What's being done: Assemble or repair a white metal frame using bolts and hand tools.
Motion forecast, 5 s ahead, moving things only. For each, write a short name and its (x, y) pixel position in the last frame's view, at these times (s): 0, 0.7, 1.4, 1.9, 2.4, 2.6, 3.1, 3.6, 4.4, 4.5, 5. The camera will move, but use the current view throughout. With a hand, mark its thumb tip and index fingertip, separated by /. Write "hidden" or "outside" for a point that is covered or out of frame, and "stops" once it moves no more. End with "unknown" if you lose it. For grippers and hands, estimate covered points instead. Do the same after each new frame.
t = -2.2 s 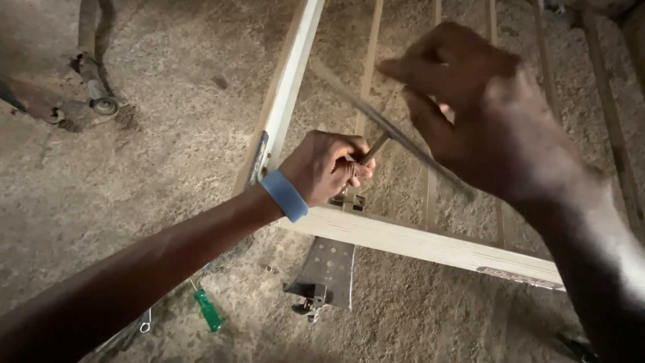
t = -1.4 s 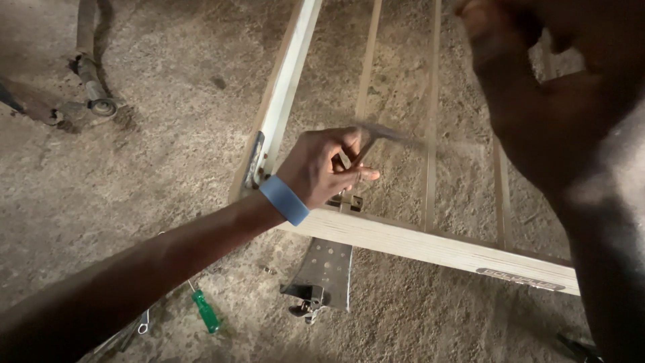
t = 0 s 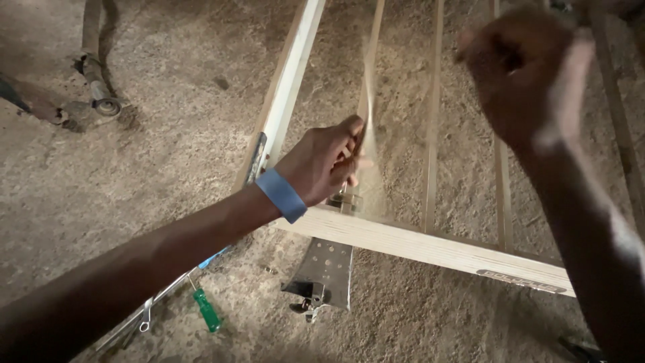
T-handle socket wrench: (358, 151) (327, 150) (209, 120) (151, 190) (183, 205) (187, 211) (185, 186) stops
small metal bolt: hidden hidden hidden hidden hidden hidden hidden (393, 180) (379, 170) (381, 168) (354, 178)
small metal nut: (269, 269) (269, 269) (269, 269) (269, 269) (269, 269) (269, 269) (269, 269) (274, 241) (304, 212) (309, 207) (341, 176)
left hand: (363, 155)/(356, 153) (360, 138)/(350, 148) (169, 16)/(194, 58) (176, 129)/(167, 141) (197, 167)/(191, 169) (203, 175)/(198, 175) (238, 215)/(233, 206) (281, 250)/(277, 239) (343, 155)/(345, 159) (342, 156)/(345, 158) (341, 190)/(338, 181)
right hand: (475, 31)/(472, 59) (369, 178)/(369, 190) (349, 195)/(342, 200) (368, 218)/(365, 214) (391, 235)/(378, 231) (365, 207)/(364, 207) (360, 191)/(360, 190) (395, 175)/(391, 175) (388, 166)/(381, 164) (389, 165)/(381, 163) (367, 176)/(360, 170)

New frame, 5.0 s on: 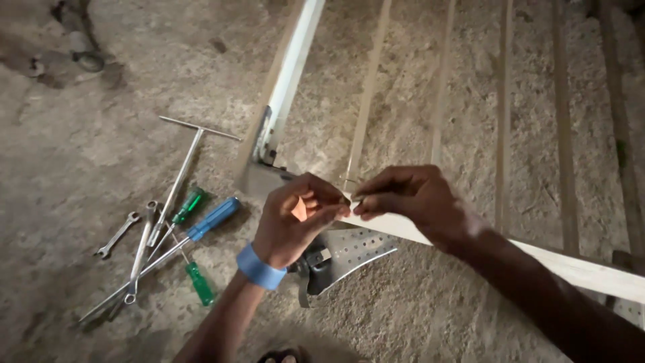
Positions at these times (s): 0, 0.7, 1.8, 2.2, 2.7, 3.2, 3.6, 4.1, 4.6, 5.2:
small metal bolt: (356, 200) (333, 265) (334, 280) (337, 279) (339, 272) (340, 279) (345, 283) (345, 281) (316, 265) hidden
small metal nut: (346, 203) (321, 267) (323, 283) (324, 290) (325, 286) (331, 289) (338, 295) (337, 291) hidden hidden
left hand: (342, 213)/(339, 203) (325, 276)/(316, 259) (329, 297)/(316, 291) (329, 296)/(316, 288) (328, 296)/(315, 286) (334, 299)/(319, 291) (337, 304)/(321, 297) (335, 299)/(323, 289) (314, 278)/(308, 271) (269, 276)/(275, 251)
right hand: (370, 200)/(361, 191) (347, 272)/(335, 261) (354, 272)/(373, 288) (369, 291)/(368, 282) (364, 276)/(369, 262) (357, 284)/(365, 276) (367, 294)/(363, 268) (358, 302)/(357, 283) (354, 279)/(355, 272) (366, 339)/(371, 328)

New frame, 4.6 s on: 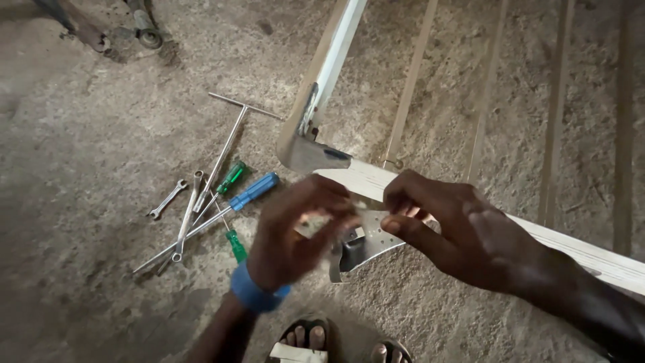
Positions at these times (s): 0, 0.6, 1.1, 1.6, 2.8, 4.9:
perforated metal mounting bracket: (367, 240) (367, 240) (367, 240) (367, 240) (337, 206) (173, 334)
small metal bolt: (356, 208) hidden hidden hidden hidden (269, 213)
left hand: (353, 220)/(348, 212) (298, 238)/(306, 216) (295, 224)/(302, 211) (283, 221)/(277, 205) (288, 273)/(318, 219) outside/(146, 348)
right hand: (392, 221)/(390, 221) (390, 300)/(395, 293) (427, 302)/(436, 296) (431, 299)/(443, 294) (429, 310)/(442, 305) outside/(413, 349)

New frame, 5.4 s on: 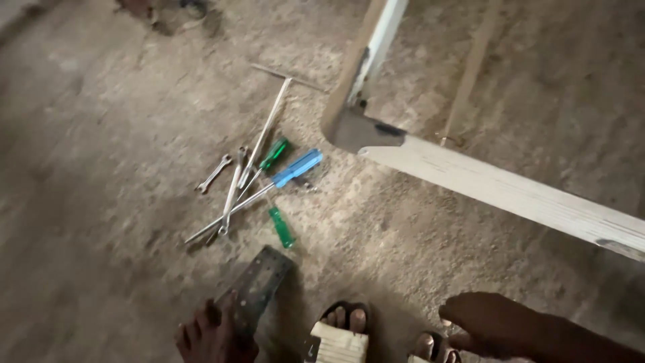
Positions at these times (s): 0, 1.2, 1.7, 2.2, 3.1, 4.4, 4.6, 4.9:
T-handle socket wrench: (268, 125) hidden (569, 49) outside outside outside outside outside
left hand: (246, 338)/(232, 289) (295, 94)/(290, 95) (602, 46)/(582, 52) unknown
right hand: (452, 340)/(448, 319) (432, 306)/(429, 280) outside outside outside outside outside outside

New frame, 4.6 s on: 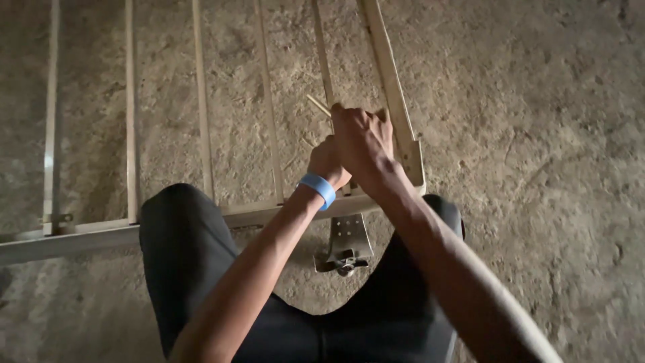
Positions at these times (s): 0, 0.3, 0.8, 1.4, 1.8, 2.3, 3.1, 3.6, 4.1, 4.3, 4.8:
T-handle socket wrench: (341, 136) (351, 129) (357, 144) (355, 145) (351, 131) (344, 145) (350, 131) (334, 133) (350, 141) (362, 146) (369, 138)
left hand: (358, 153)/(350, 146) (360, 158)/(353, 145) (377, 154)/(370, 141) (321, 129)/(324, 135) (335, 122)/(338, 141) (336, 145)/(340, 139) (368, 143)/(366, 119) (366, 131)/(363, 136) (372, 144)/(368, 129) (381, 152)/(384, 131) (381, 132)/(385, 118)
right hand: (321, 127)/(363, 96) (327, 124)/(360, 116) (341, 122)/(354, 122) (324, 125)/(333, 136) (324, 146)/(332, 147) (338, 110)/(338, 89) (345, 101)/(361, 91) (306, 118)/(301, 111) (278, 165)/(299, 154) (310, 183)/(319, 173) (362, 173)/(368, 153)

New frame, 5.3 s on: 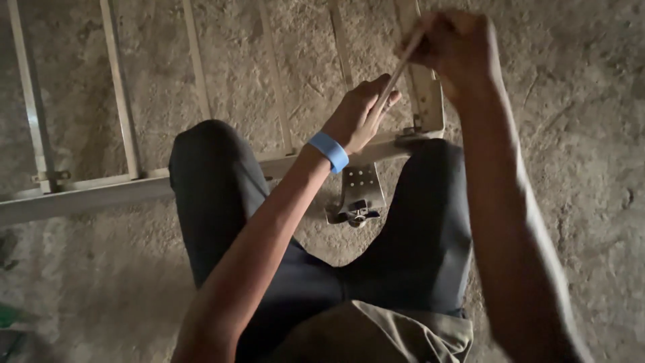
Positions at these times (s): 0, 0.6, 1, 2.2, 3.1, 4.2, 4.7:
T-handle socket wrench: (383, 98) (379, 97) (393, 98) (369, 91) (384, 94) (368, 94) (383, 97)
left hand: (394, 97)/(392, 96) (382, 94)/(386, 86) (395, 97)/(399, 84) (380, 87)/(383, 69) (384, 87)/(385, 76) (379, 96)/(384, 82) (378, 101)/(382, 92)
right hand: (426, 15)/(419, 20) (380, 144)/(379, 130) (425, 51)/(423, 42) (336, 123)/(335, 122) (366, 138)/(367, 136) (441, 64)/(433, 55) (357, 141)/(358, 125)

